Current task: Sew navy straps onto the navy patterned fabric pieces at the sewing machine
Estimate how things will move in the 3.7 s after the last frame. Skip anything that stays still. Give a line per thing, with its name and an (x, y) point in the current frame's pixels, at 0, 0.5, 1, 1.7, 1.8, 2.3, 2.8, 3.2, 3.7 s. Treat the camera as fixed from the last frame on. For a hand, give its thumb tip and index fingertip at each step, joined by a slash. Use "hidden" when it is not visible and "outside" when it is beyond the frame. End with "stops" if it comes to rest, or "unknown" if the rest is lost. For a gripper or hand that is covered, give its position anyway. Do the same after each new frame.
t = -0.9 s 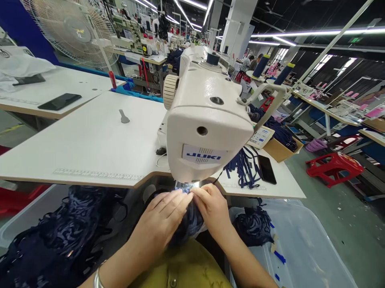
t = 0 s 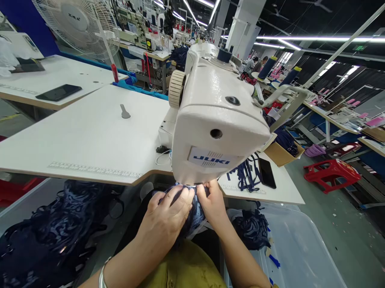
navy patterned fabric piece: (192, 210) (195, 208) (187, 205) (183, 194) (182, 193) (183, 194) (181, 193) stops
left hand: (189, 205)/(197, 195) (186, 205)/(193, 192) (206, 235)/(200, 197) (175, 212)/(192, 200) (176, 212)/(192, 201) (178, 211)/(196, 201) (175, 211)/(192, 197) (175, 210)/(191, 195) (177, 210)/(192, 194)
right hand: (200, 185)/(201, 186) (205, 188)/(204, 191) (223, 198)/(228, 207) (200, 190)/(198, 182) (202, 194)/(198, 185) (203, 193)/(200, 187) (200, 187)/(195, 193) stops

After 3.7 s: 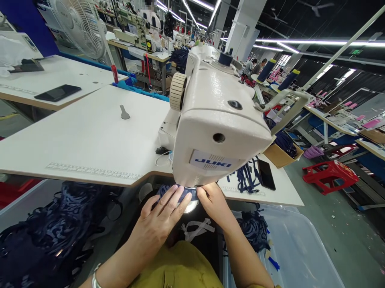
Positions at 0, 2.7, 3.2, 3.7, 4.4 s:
navy patterned fabric piece: (180, 194) (200, 204) (177, 246) (192, 270) (243, 253)
right hand: (200, 186)/(197, 196) (246, 191)/(243, 189) (187, 237)/(180, 229) (206, 256)/(195, 241) (256, 246)/(245, 237)

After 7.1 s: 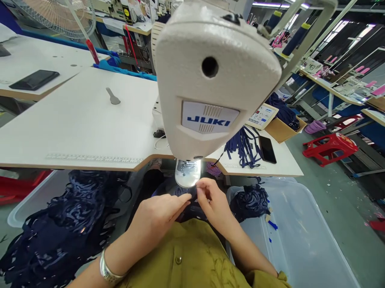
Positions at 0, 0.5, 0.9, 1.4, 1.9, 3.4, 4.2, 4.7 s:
navy patterned fabric piece: (185, 203) (181, 207) (184, 210) (183, 206) (183, 203) (180, 176) (180, 172) (180, 171)
left hand: (185, 207)/(190, 199) (178, 197)/(179, 191) (187, 206)/(186, 208) (189, 206)/(187, 214) (191, 210)/(192, 208) (182, 194)/(196, 185) (192, 184)/(196, 170) (192, 182)/(196, 168)
right hand: (198, 193)/(194, 187) (192, 203)/(188, 204) (191, 203)/(188, 206) (192, 203)/(193, 200) (195, 206)/(197, 203) (194, 169)/(198, 167) (197, 155)/(195, 156) (196, 153)/(192, 153)

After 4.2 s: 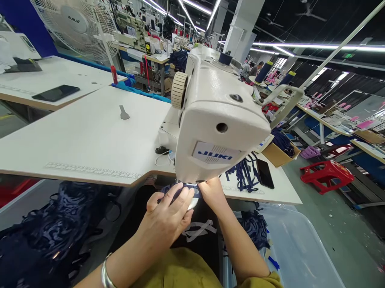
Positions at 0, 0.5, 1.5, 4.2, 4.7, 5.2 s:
navy patterned fabric piece: hidden hidden hidden (219, 216) (220, 230) (191, 224)
right hand: (198, 176)/(196, 177) (197, 174)/(193, 173) (197, 175)/(190, 169) (230, 232)/(231, 219) (204, 233)/(205, 229) (199, 230)/(199, 234)

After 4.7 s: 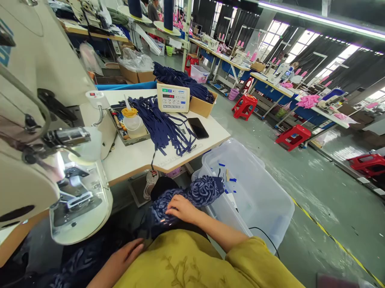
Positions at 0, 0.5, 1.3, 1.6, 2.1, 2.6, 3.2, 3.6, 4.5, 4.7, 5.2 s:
navy patterned fabric piece: (180, 200) (145, 222) outside (95, 281) (124, 239) (115, 241) (115, 240) (112, 241) (134, 226) (122, 238) (108, 250)
left hand: (146, 240)/(146, 239) (123, 232)/(118, 225) (68, 285)/(91, 278) (52, 272)/(58, 247) (78, 249)/(86, 227) (86, 241)/(77, 222) (81, 241)/(74, 221) (84, 240)/(76, 220) (90, 238)/(79, 221) (17, 280)/(36, 265) (63, 266)/(94, 227)
right hand: (166, 216)/(167, 211) (157, 219)/(159, 222) (103, 272)/(93, 264) (102, 225)/(124, 220) (115, 198)/(117, 195) (96, 199)/(90, 206) (96, 195)/(96, 205) (96, 198)/(98, 208) (144, 193)/(143, 195) (133, 198)/(135, 198) (95, 205)/(102, 202)

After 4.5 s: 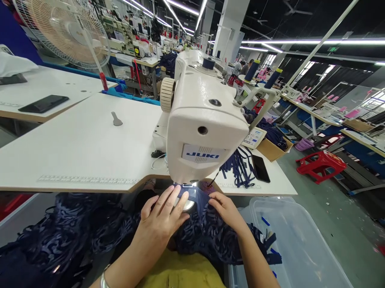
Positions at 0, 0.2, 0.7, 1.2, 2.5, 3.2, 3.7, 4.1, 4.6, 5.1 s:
navy patterned fabric piece: (203, 222) (202, 226) (194, 227) (194, 220) (205, 218) (201, 224) (198, 224) (198, 222) (197, 221) (200, 219)
navy strap: hidden hidden hidden hidden (235, 164) (210, 177) (206, 179) (205, 179) (200, 184) hidden
left hand: (188, 210)/(189, 195) (163, 208)/(169, 206) (176, 217)/(196, 205) (172, 210)/(190, 194) (175, 209)/(191, 193) (190, 222)/(191, 198) (178, 217)/(194, 207) (181, 216)/(195, 204) (178, 215)/(195, 202) (191, 207)/(195, 195)
right hand: (210, 200)/(208, 201) (212, 200)/(211, 200) (193, 189)/(195, 190) (196, 183)/(196, 183) (235, 160)/(235, 160) (204, 179)/(205, 178) (196, 187)/(197, 182) (196, 188)/(196, 182) (195, 184)/(199, 189) (193, 178)/(190, 180)

